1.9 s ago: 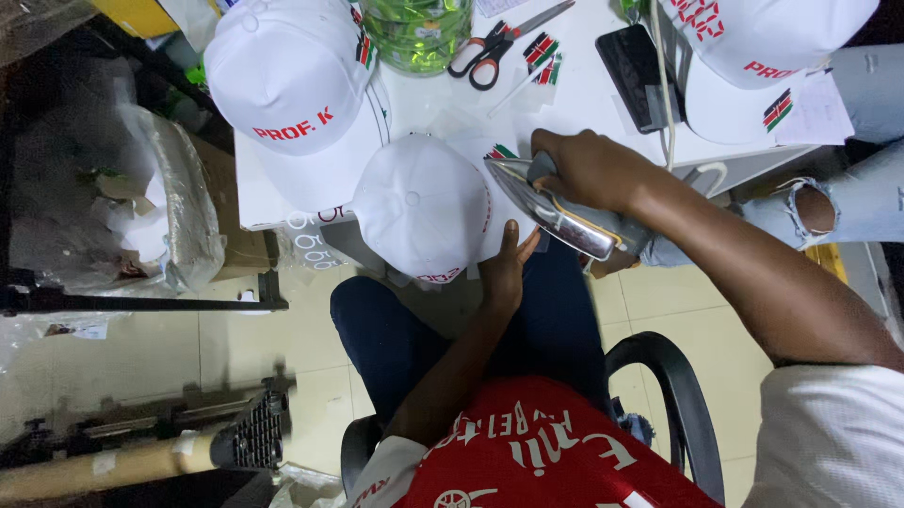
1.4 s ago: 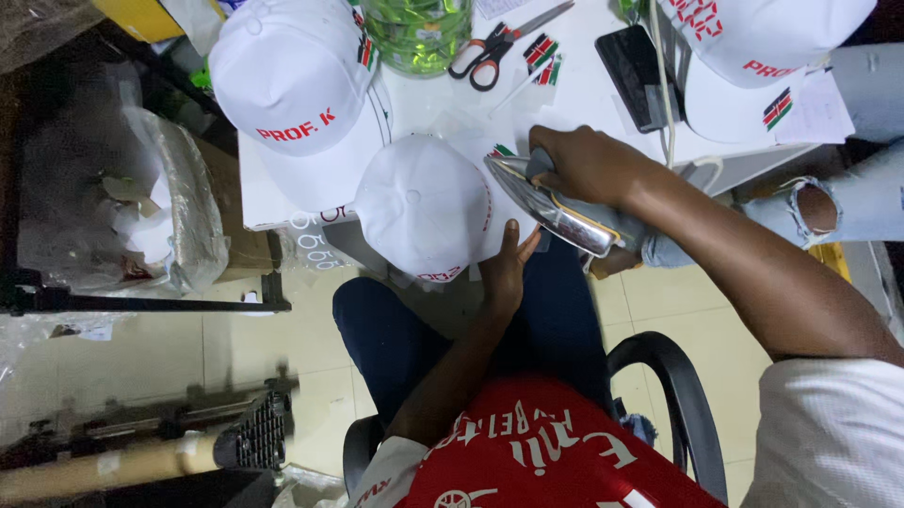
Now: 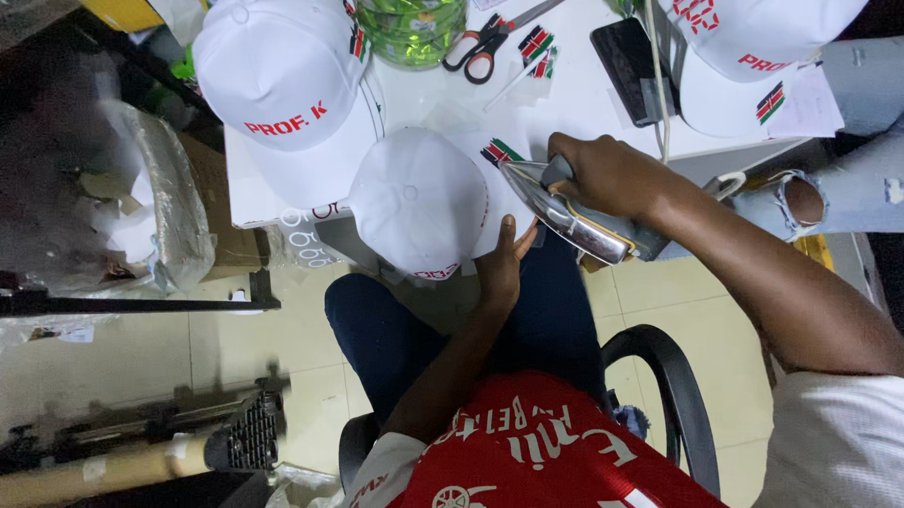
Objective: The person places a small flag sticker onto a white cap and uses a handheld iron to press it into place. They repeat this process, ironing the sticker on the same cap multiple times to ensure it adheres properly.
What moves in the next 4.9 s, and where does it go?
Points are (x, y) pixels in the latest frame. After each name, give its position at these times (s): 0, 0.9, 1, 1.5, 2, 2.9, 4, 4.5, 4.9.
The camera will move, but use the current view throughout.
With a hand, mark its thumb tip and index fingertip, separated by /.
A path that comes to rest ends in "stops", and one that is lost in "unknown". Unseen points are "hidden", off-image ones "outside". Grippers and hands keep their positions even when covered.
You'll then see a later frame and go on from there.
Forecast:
gray and orange clothes iron: (579, 212) (568, 190) (569, 188) (577, 198) (593, 211) (571, 193) (559, 199) stops
right hand: (562, 182)/(547, 152) (547, 158)/(537, 130) (540, 156)/(533, 125) (557, 167)/(547, 139) (576, 182)/(567, 158) (550, 163)/(543, 135) (535, 164)/(521, 134) stops

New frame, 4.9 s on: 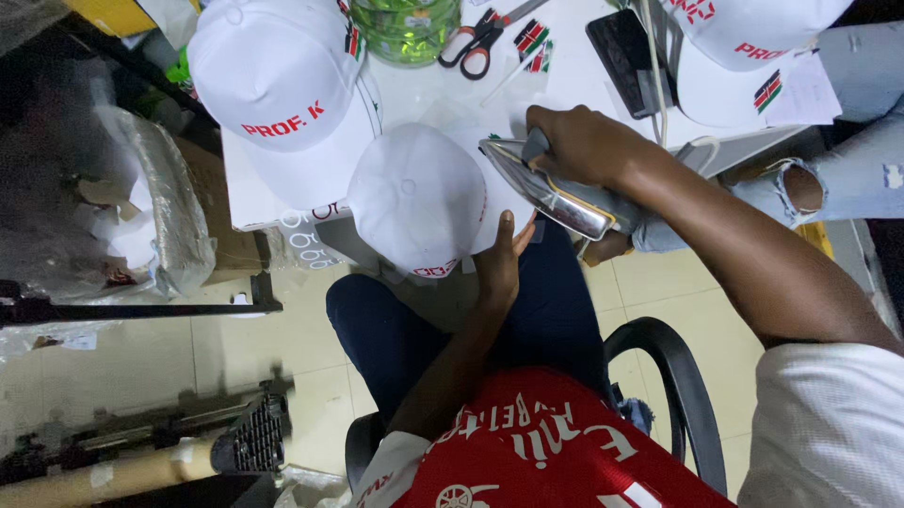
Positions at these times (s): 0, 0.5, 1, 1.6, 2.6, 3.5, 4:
gray and orange clothes iron: (558, 189) (579, 202) (581, 207) (578, 200) (576, 184) (571, 194) (562, 191)
right hand: (535, 162)/(524, 129) (563, 180)/(550, 151) (564, 186)/(553, 161) (555, 172)/(546, 144) (555, 153)/(545, 125) (550, 163)/(535, 135) (537, 164)/(526, 134)

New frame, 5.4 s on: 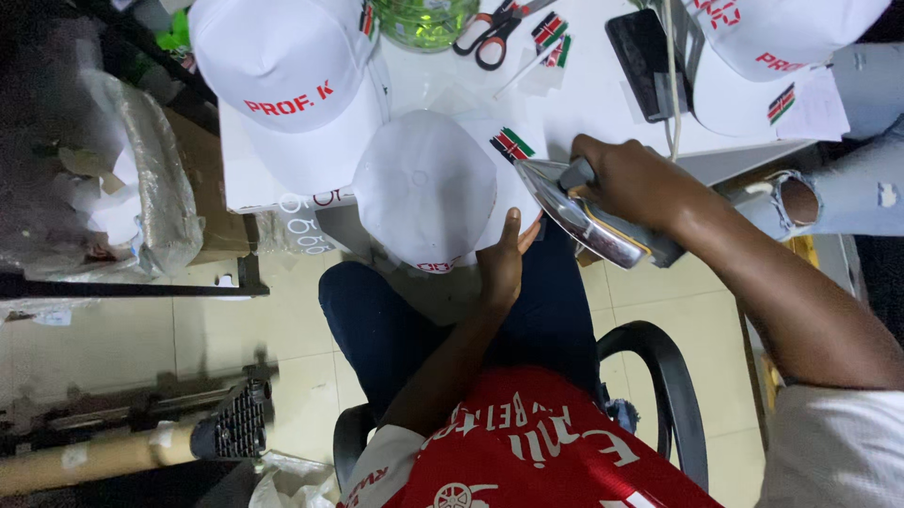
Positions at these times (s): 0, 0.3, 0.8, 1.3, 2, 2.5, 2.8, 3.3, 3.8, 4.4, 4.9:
gray and orange clothes iron: (595, 213) (595, 212) (599, 215) (611, 210) (600, 196) (600, 197) (585, 180) (576, 182) (588, 198) (585, 197) (598, 211)
right hand: (580, 190)/(572, 164) (576, 191)/(569, 164) (586, 196)/(580, 168) (595, 180)/(593, 156) (580, 169)/(580, 145) (578, 166)/(577, 143) (567, 148)/(562, 121) (553, 159)/(562, 140) (570, 171)/(563, 143) (565, 164)/(556, 134) (582, 180)/(569, 150)

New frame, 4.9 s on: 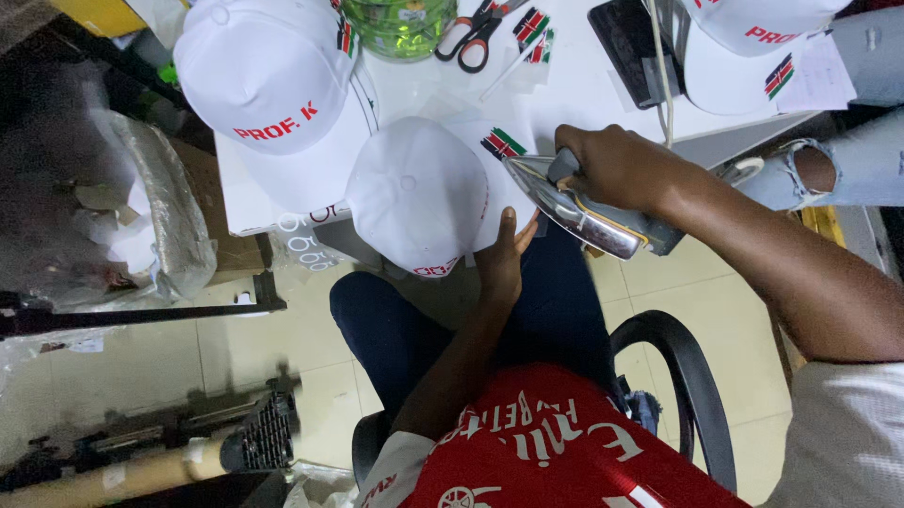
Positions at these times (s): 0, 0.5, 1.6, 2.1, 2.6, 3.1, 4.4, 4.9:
gray and orange clothes iron: (590, 206) (596, 205) (591, 203) (588, 210) (597, 206) (580, 185) (573, 194) (584, 191)
right hand: (571, 177)/(557, 148) (578, 180)/(563, 149) (576, 176)/(563, 149) (576, 189)/(565, 163) (573, 182)/(574, 155) (555, 155)/(552, 128) (548, 157)/(542, 129) (557, 163)/(553, 132)

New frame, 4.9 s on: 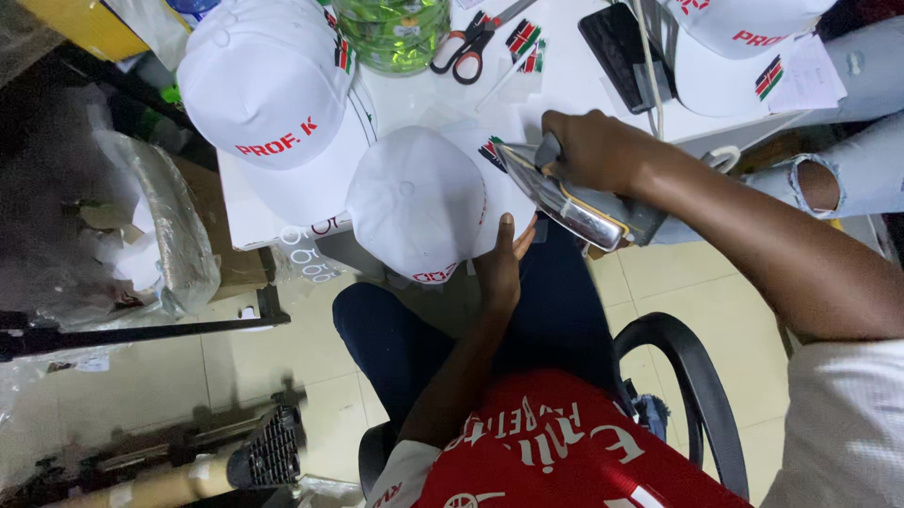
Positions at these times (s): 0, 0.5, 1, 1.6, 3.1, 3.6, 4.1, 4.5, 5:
white cap with red lettering and flag sticker: (434, 203) (433, 202) (435, 203) (424, 196) (414, 146) (449, 157) (458, 162) (447, 166) (455, 171)
gray and orange clothes iron: (578, 196) (580, 195) (571, 168) (590, 75) (594, 93) stops
left hand: (507, 211)/(502, 198) (506, 210)/(499, 197) (507, 232)/(501, 222) (481, 258)/(459, 216) (477, 270)/(454, 218) (490, 262)/(448, 221) (471, 295)/(457, 240) (442, 295)/(439, 256) (436, 297)/(448, 264)
right hand: (550, 170)/(545, 140) (555, 167)/(551, 138) (547, 137)/(545, 109) (598, 72)/(616, 40) (514, 232)/(519, 195) (505, 255)/(483, 241) (488, 266)/(461, 260) (470, 269)/(468, 263) (474, 266)/(474, 268)

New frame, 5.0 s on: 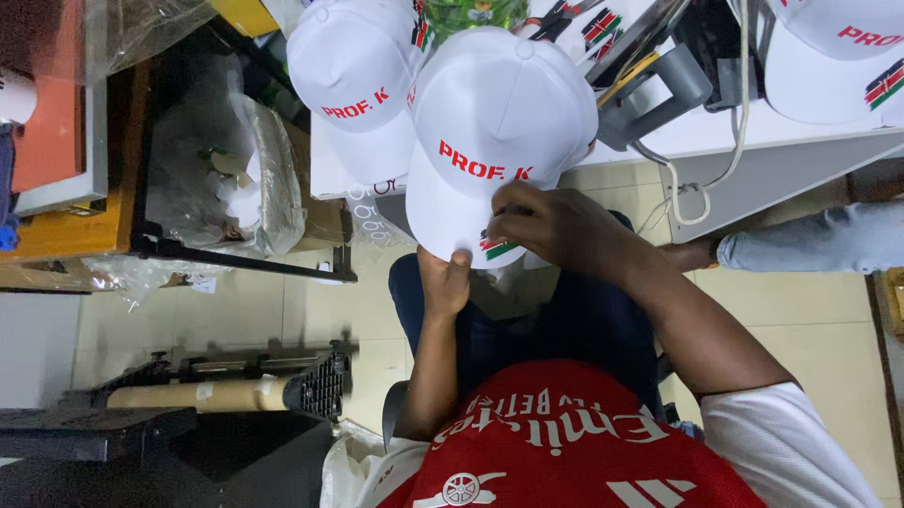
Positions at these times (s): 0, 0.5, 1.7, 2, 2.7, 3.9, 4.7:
white cap with red lettering and flag sticker: (496, 141) (498, 141) (489, 140) (487, 133) (509, 114) (500, 151) (507, 157)
gray and orange clothes iron: (650, 76) (650, 76) (650, 76) (634, 71) (663, 191) (622, 204) (621, 215)
left hand: (458, 251)/(481, 230) (462, 249)/(480, 229) (482, 223)/(513, 199) (500, 209)/(522, 186) (558, 186)/(562, 159) (563, 183)/(567, 183) (562, 200)/(556, 178)
right hand: (503, 235)/(501, 235) (503, 238)/(494, 234) (644, 131)/(701, 102) (648, 91)/(661, 79) (679, 173)/(708, 171) (621, 181)/(633, 159) (622, 189)/(638, 167)

